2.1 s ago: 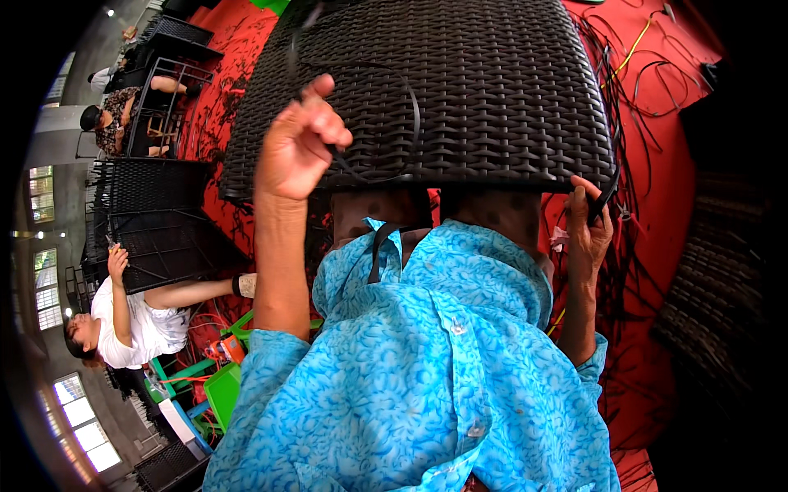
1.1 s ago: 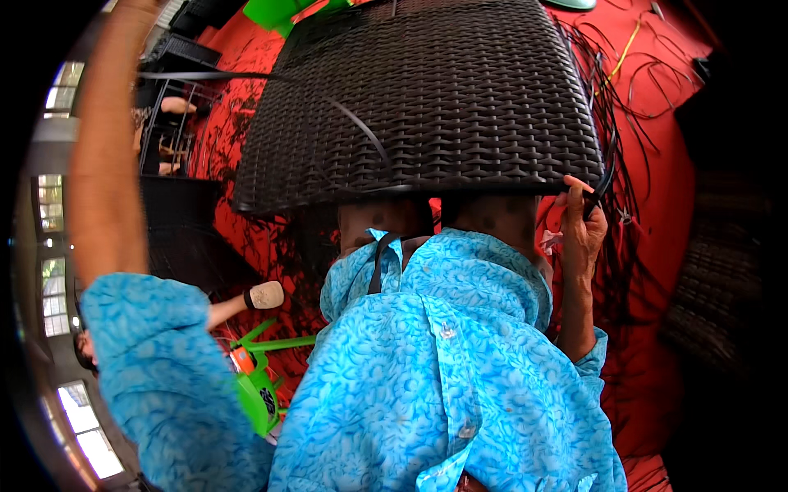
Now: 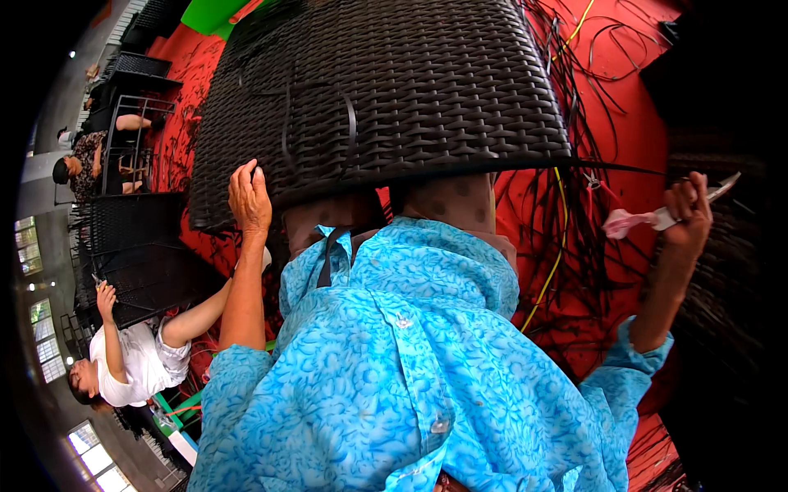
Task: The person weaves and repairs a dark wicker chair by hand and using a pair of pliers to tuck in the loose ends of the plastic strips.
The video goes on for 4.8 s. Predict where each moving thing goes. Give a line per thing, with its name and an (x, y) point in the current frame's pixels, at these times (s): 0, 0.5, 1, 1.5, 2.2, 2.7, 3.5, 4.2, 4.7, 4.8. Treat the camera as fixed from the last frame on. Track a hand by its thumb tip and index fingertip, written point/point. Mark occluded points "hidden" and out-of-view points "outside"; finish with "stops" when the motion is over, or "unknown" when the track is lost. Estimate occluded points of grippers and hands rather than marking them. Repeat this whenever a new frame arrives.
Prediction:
dark woven wicker chair: hidden (376, 95) (377, 101) (370, 102) (374, 94) (360, 106) (358, 100) (351, 97) (362, 109) (362, 109)
metal weaving blade with pink rag: (689, 207) (694, 205) (566, 189) (552, 161) (742, 244) (590, 213) (554, 187) (560, 166) (603, 183) (605, 184)
long dark plastic wicker strip: (616, 167) (605, 163) (355, 122) (355, 124) (626, 190) (531, 200) (284, 177) (283, 160) (316, 181) (327, 179)
right hand: (700, 178)/(695, 184) (697, 186)/(679, 177) (538, 169)/(528, 161) (543, 147)/(515, 166) (750, 232)/(744, 214) (591, 190)/(579, 191) (539, 164)/(529, 156) (561, 144)/(540, 165) (609, 150)/(602, 172) (614, 151)/(607, 173)

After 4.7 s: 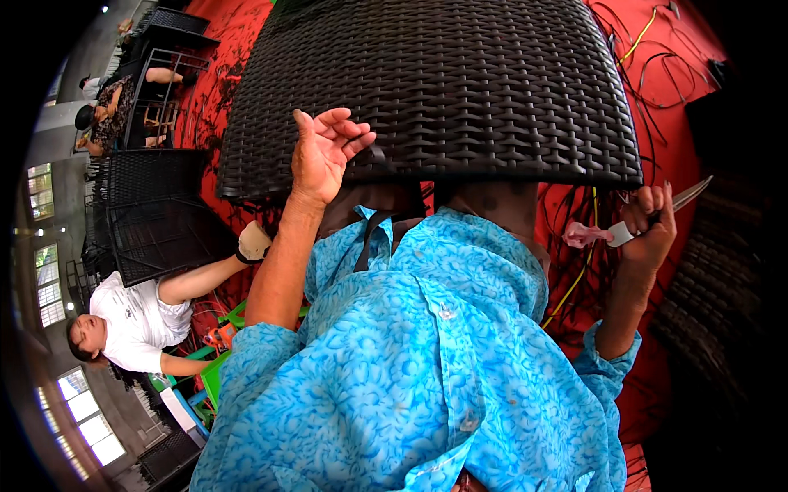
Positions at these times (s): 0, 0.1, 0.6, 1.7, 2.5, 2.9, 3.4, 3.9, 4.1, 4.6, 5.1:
dark woven wicker chair: (433, 86) (433, 86) (432, 84) (407, 98) (419, 102) (437, 108) (462, 70) stops
metal weaving blade with pink rag: (659, 213) (659, 213) (704, 233) (617, 213) (634, 224) (641, 214) (725, 218) (723, 255) (694, 284) (702, 288) (499, 209)
long dark plastic wicker strip: (377, 154) (388, 154) (405, 168) (412, 180) (523, 194) (570, 204) (667, 170) (544, 107) (484, 105) (494, 119) (526, 145)
left hand: (305, 106)/(349, 114) (321, 109)/(354, 113) (354, 118)/(337, 104) (398, 186)/(413, 174) (354, 158)/(369, 151) (337, 157)/(350, 177) (640, 133)/(634, 132) (611, 18)/(615, 48) outside/(479, 9) (433, 26)/(435, 35) (531, 94)/(531, 86)
right hand: (670, 182)/(661, 202) (673, 183)/(664, 203) (705, 199)/(702, 219) (627, 181)/(607, 197) (621, 202)/(602, 223) (643, 197)/(637, 181) (761, 184)/(750, 142) (737, 230)/(740, 219) (702, 265)/(706, 255) (708, 267)/(713, 253) (501, 203)/(514, 157)

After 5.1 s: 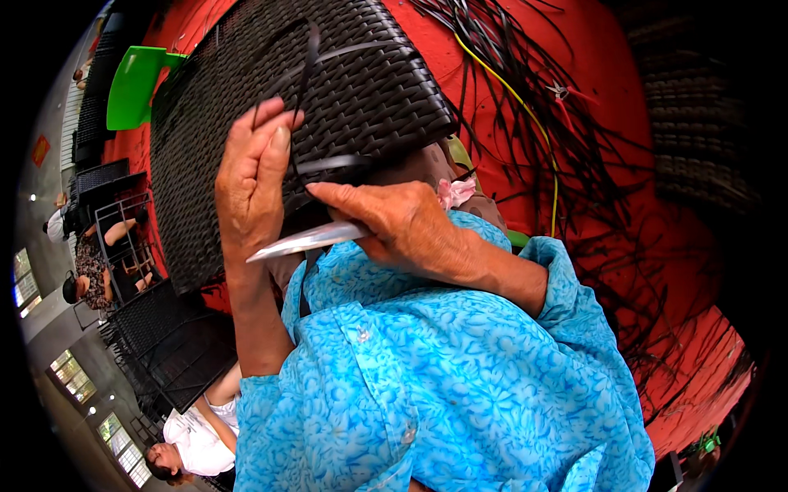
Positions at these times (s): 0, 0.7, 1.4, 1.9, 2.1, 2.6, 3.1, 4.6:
dark woven wicker chair: (302, 98) (302, 98) (302, 98) (302, 98) (302, 98) (302, 98) (302, 98) (290, 75)
metal weaving blade with pink rag: (339, 232) (466, 190) (432, 96) (395, 19) (524, 106) (495, 163) (489, 156) (461, 91)
long dark plastic wicker strip: (323, 164) (287, 227) (281, 100) (276, 145) (262, 144) (341, 165) (347, 163) (326, 100)
left hand: (288, 125)/(296, 110) (89, 292)/(94, 303) (87, 311)/(85, 276) (347, 151)/(344, 147) (349, 147)/(346, 145) (305, 115)/(325, 137) (325, 126)/(330, 137) (364, 124)/(352, 112)
right hand: (347, 221)/(315, 185) (482, 187)/(475, 174) (154, 12)/(172, 17) (379, 8)/(381, 14) (506, 89)/(498, 85) (494, 171)/(486, 169) (456, 166)/(464, 157) (421, 96)/(431, 95)

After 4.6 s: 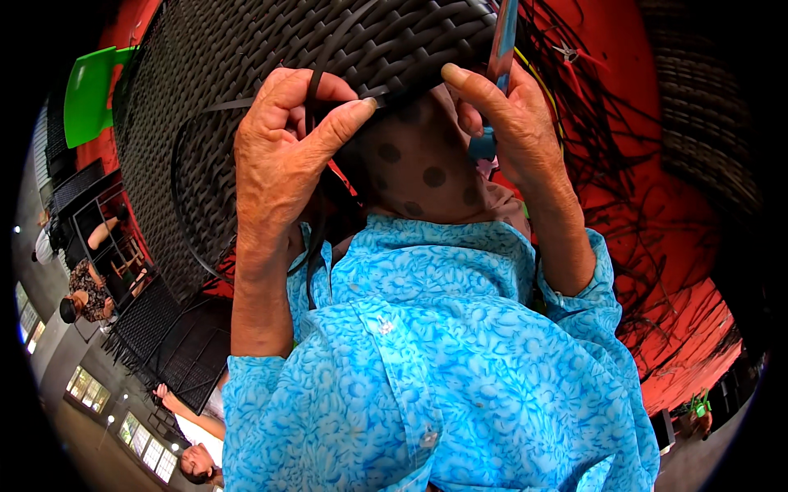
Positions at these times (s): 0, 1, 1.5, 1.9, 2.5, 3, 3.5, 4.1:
dark woven wicker chair: (265, 55) (220, 104) (231, 110) (236, 119) (235, 112) (237, 106) (237, 103) (232, 99)
metal weaving blade with pink rag: (499, 68) (537, 106) (539, 79) (528, 86) (513, 56) (483, 43) (513, 39) (470, 50)
long dark plastic wicker strip: (318, 80) (398, 39) (425, 42) (429, 57) (423, 49) (412, 48) (399, 43) (395, 41)
left hand: (373, 109)/(355, 92) (377, 64)/(363, 47) (407, 70)/(394, 49) (411, 75)/(400, 56) (406, 69)/(394, 46) (396, 76)/(391, 56) (393, 74)/(391, 65) (392, 70)/(388, 49)
right hand: (449, 72)/(456, 66) (566, 122)/(554, 90) (586, 92)/(553, 46) (591, 99)/(553, 54) (544, 50)/(534, 31) (507, 27)/(525, 11) (549, 45)/(615, 28) (493, 39)/(544, 11)

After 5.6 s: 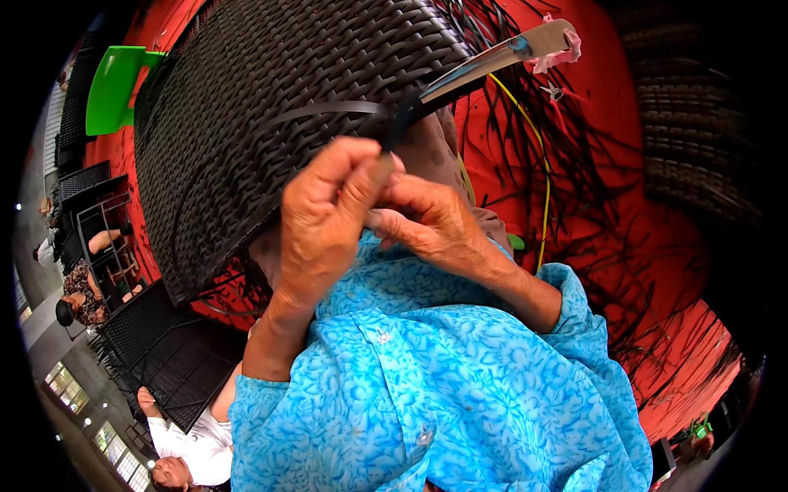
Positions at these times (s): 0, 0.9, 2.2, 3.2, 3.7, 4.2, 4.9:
dark woven wicker chair: (277, 98) (277, 98) (296, 85) (289, 82) (299, 88) (280, 92) (291, 78)
metal weaving blade with pink rag: (486, 64) (486, 64) (471, 69) (593, 63) (502, 116) (504, 160) (513, 132)
long dark plastic wicker strip: (351, 108) (366, 119) (351, 110) (361, 92) (360, 124) (385, 120) (409, 113)
left hand: (386, 157)/(392, 151) (375, 135)/(355, 169) (380, 126)/(364, 145) (420, 108)/(389, 121) (396, 176)/(373, 151) (410, 106)/(410, 94) (413, 121)/(408, 99)
right hand: (370, 211)/(364, 197) (413, 178)/(397, 178) (502, 71)/(512, 46) (584, 86)/(588, 73) (508, 139)/(491, 124) (519, 187)/(519, 148) (550, 156)/(534, 121)

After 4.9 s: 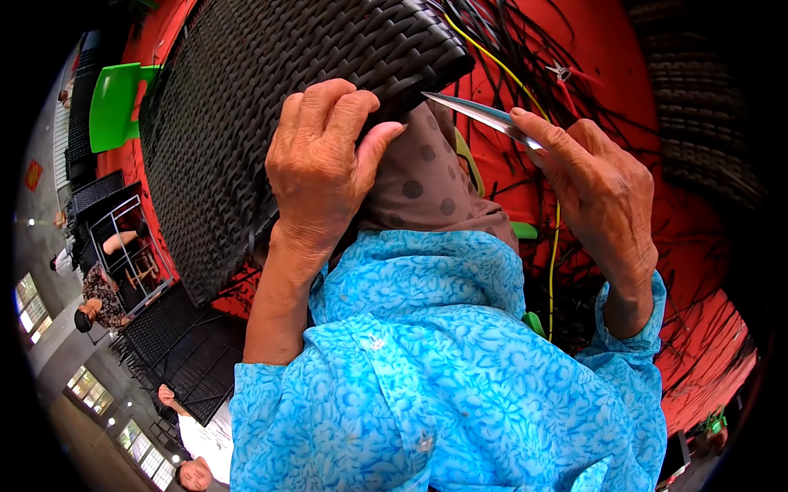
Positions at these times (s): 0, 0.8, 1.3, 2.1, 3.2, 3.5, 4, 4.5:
dark woven wicker chair: (259, 92) (247, 104) stops
metal weaving blade with pink rag: (502, 122) (511, 122) (464, 90) (433, 88) (436, 86) (436, 84) (443, 92) (462, 85)
long dark plastic wicker strip: (382, 113) (370, 130) (359, 128) (348, 133) (373, 117) (370, 113) (383, 118) (370, 114)
left hand: (389, 120)/(377, 98) (354, 148)/(358, 141) (345, 138)/(339, 133) (338, 121)/(334, 106) (351, 131)/(362, 118) (353, 129)/(352, 125) (364, 130)/(369, 119) (365, 115)/(363, 86)
right hand: (547, 147)/(524, 109) (561, 147)/(534, 108) (541, 98)/(484, 69) (457, 73)/(484, 50) (457, 75)/(488, 53) (459, 77)/(489, 54) (462, 81)/(491, 62) (485, 74)/(512, 58)

